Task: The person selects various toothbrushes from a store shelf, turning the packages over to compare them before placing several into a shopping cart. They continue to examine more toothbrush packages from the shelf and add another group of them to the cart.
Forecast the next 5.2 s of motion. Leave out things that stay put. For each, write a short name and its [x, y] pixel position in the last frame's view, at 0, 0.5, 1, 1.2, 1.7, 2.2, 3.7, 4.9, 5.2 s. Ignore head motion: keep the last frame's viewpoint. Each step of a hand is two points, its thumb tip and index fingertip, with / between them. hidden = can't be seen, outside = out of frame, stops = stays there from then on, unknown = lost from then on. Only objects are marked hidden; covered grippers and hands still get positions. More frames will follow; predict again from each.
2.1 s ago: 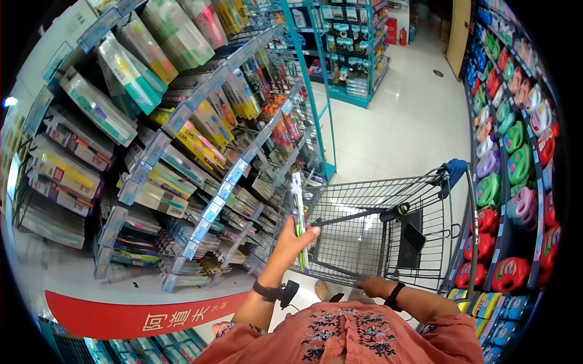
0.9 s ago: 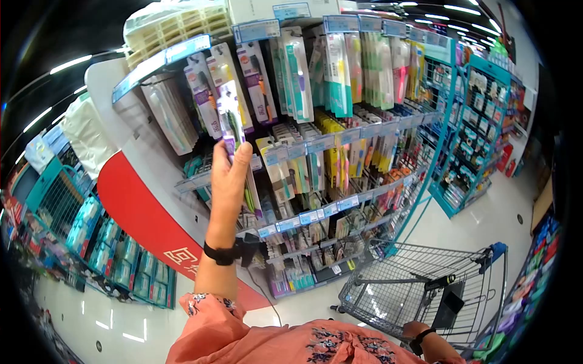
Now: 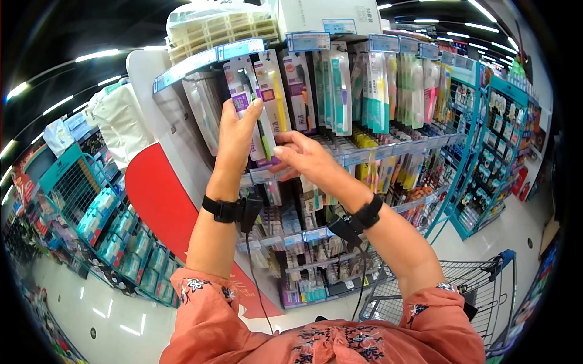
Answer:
left hand: [258, 100]/[254, 100] [255, 101]/[255, 102] [266, 211]/[261, 201] [263, 227]/[260, 220] [251, 210]/[237, 203] [238, 202]/[227, 195] [233, 187]/[228, 181] [234, 190]/[232, 184] [234, 188]/[228, 182]
right hand: [276, 148]/[275, 140] [270, 138]/[269, 144] [272, 140]/[271, 137] [283, 149]/[281, 138] [288, 221]/[287, 215] [292, 239]/[291, 234] [300, 263]/[299, 262] [304, 271]/[301, 271] [303, 274]/[300, 273]

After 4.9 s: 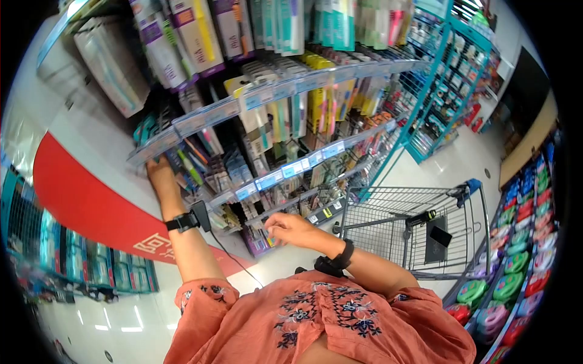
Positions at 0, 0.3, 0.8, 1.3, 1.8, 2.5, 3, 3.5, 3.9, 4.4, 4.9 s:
teal twin toothbrush pack: [148, 141] [148, 141] [148, 141] [148, 141] [148, 141] [148, 141] [148, 141] [163, 165] [166, 177] [167, 177] [173, 192]
left hand: [163, 151]/[160, 144] [162, 149]/[154, 143] [162, 150]/[153, 146] [162, 146]/[160, 143] [150, 124]/[149, 118] [156, 141]/[151, 135] [160, 141]/[154, 133] [165, 150]/[156, 148] [162, 153]/[154, 147] [162, 161]/[156, 153] [162, 175]/[158, 164]
right hand: [271, 229]/[267, 229] [270, 233]/[266, 231] [267, 233]/[265, 233] [261, 234]/[258, 234] [257, 229]/[255, 230] [264, 242]/[261, 241] [230, 207]/[225, 203] [178, 175]/[171, 158] [177, 167]/[177, 148] [176, 177]/[178, 160] [180, 188]/[181, 174]

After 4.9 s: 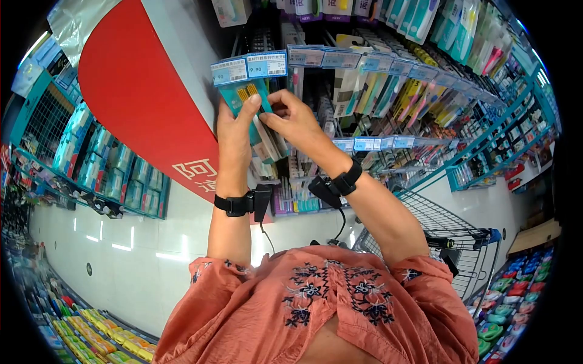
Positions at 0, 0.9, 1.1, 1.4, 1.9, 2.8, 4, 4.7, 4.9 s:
teal twin toothbrush pack: [255, 118] [268, 146] [275, 146] [281, 153] [285, 156] [284, 161] [293, 150] [323, 144] [323, 146]
teal twin toothbrush pack: [270, 116] [287, 142] [295, 143] [300, 149] [303, 153] [303, 156] [312, 148] [339, 146] [341, 148]
left hand: [255, 95]/[246, 84] [257, 117]/[265, 112] [263, 118]/[269, 111] [229, 97]/[237, 85] [226, 92]/[239, 82] [234, 83]/[241, 76] [238, 83]/[246, 78] [304, 144]/[304, 131] [311, 153]/[307, 138]
right hand: [261, 118]/[265, 104] [274, 152]/[271, 135] [281, 155]/[280, 142] [288, 161]/[284, 148] [292, 165]/[288, 149] [291, 169]/[287, 153] [299, 157]/[295, 146] [328, 145]/[325, 135] [327, 148]/[330, 136]

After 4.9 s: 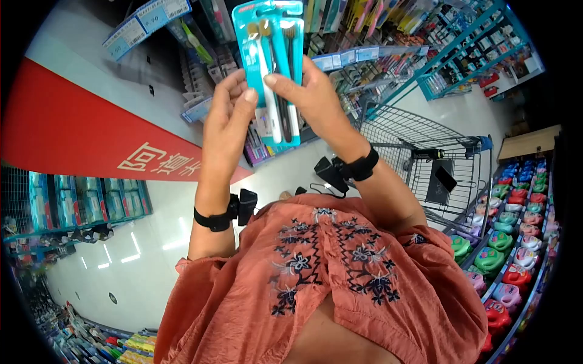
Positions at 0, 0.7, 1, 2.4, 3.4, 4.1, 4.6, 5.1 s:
teal twin toothbrush pack: [264, 76] [255, 100] [254, 102] [323, 81] [320, 84] [292, 83] [288, 89] [284, 96]
teal twin toothbrush pack: [291, 73] [289, 91] [292, 96] [341, 90] hidden hidden hidden hidden
green toothbrush in blue pack with pink back: hidden hidden hidden hidden [197, 49] [197, 49] [205, 37] [204, 51]
left hand: [252, 90]/[245, 75] [236, 106]/[264, 88] [228, 106]/[260, 88] [310, 107]/[292, 82] [198, 13]/[180, 11] [189, 30]/[171, 34] [185, 38]/[183, 41] [184, 38]/[191, 39]
right hand: [271, 77]/[272, 63] [296, 73]/[285, 71] [301, 69]/[295, 82] [333, 86]/[324, 74] [324, 90]/[316, 75] [296, 90]/[288, 76] [290, 95]/[283, 81] [287, 105]/[279, 86]

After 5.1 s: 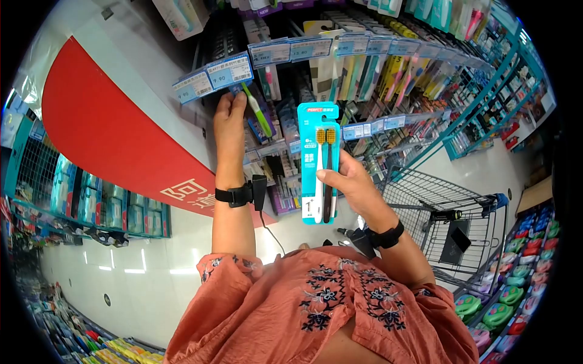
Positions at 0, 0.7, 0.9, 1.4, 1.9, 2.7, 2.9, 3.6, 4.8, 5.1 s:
teal twin toothbrush pack: [319, 164] [322, 164] [328, 163] [340, 170] [340, 172] [336, 168] [334, 167] [339, 169] [357, 174] [339, 168]
green toothbrush in blue pack with pink back: [256, 111] [261, 132] [271, 151] [278, 166] [277, 169] [275, 161] [274, 158] [282, 162] [307, 160] [285, 153]
left hand: [240, 94]/[245, 96] [247, 117]/[256, 120] [252, 130]/[267, 129] [272, 136]/[285, 135] [268, 134]/[282, 140] [272, 140]/[282, 143] [273, 142]/[283, 144] [270, 145]/[288, 151] [299, 148]/[301, 150] [285, 143]/[283, 141]
right hand: [321, 172]/[316, 154] [323, 172]/[319, 155] [330, 169]/[326, 155] [344, 168]/[336, 155] [344, 171]/[336, 155] [339, 171]/[334, 154] [339, 171]/[331, 156] [344, 175]/[336, 154] [366, 175]/[350, 157] [347, 171]/[330, 152]

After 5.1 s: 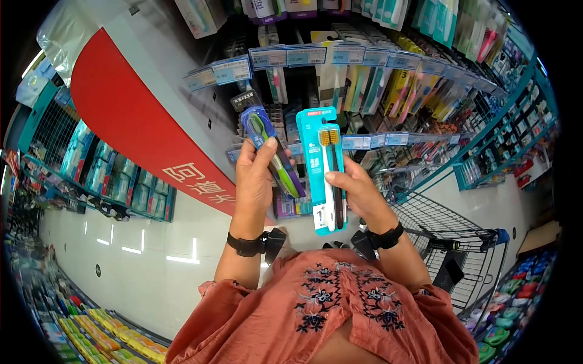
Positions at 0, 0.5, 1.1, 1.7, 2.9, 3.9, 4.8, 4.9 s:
teal twin toothbrush pack: [322, 171] [309, 170] [327, 182] [336, 183] [330, 185] [332, 179] [349, 173] [349, 173]
green toothbrush in blue pack with pink back: [270, 147] [262, 145] [270, 154] [268, 158] [266, 161] [286, 160] [324, 174] [324, 174]
left hand: [272, 139]/[272, 138] [264, 136]/[267, 134] [260, 138]/[269, 138] [245, 139]/[270, 120] [241, 143]/[268, 124] [275, 139]/[295, 140] [273, 73]/[282, 69] [271, 70]/[280, 69]
right hand: [328, 174]/[318, 155] [314, 171]/[304, 155] [333, 186]/[322, 171] [340, 189]/[324, 170] [336, 192]/[320, 174] [340, 185]/[324, 167] [354, 177]/[338, 158] [354, 177]/[339, 158]

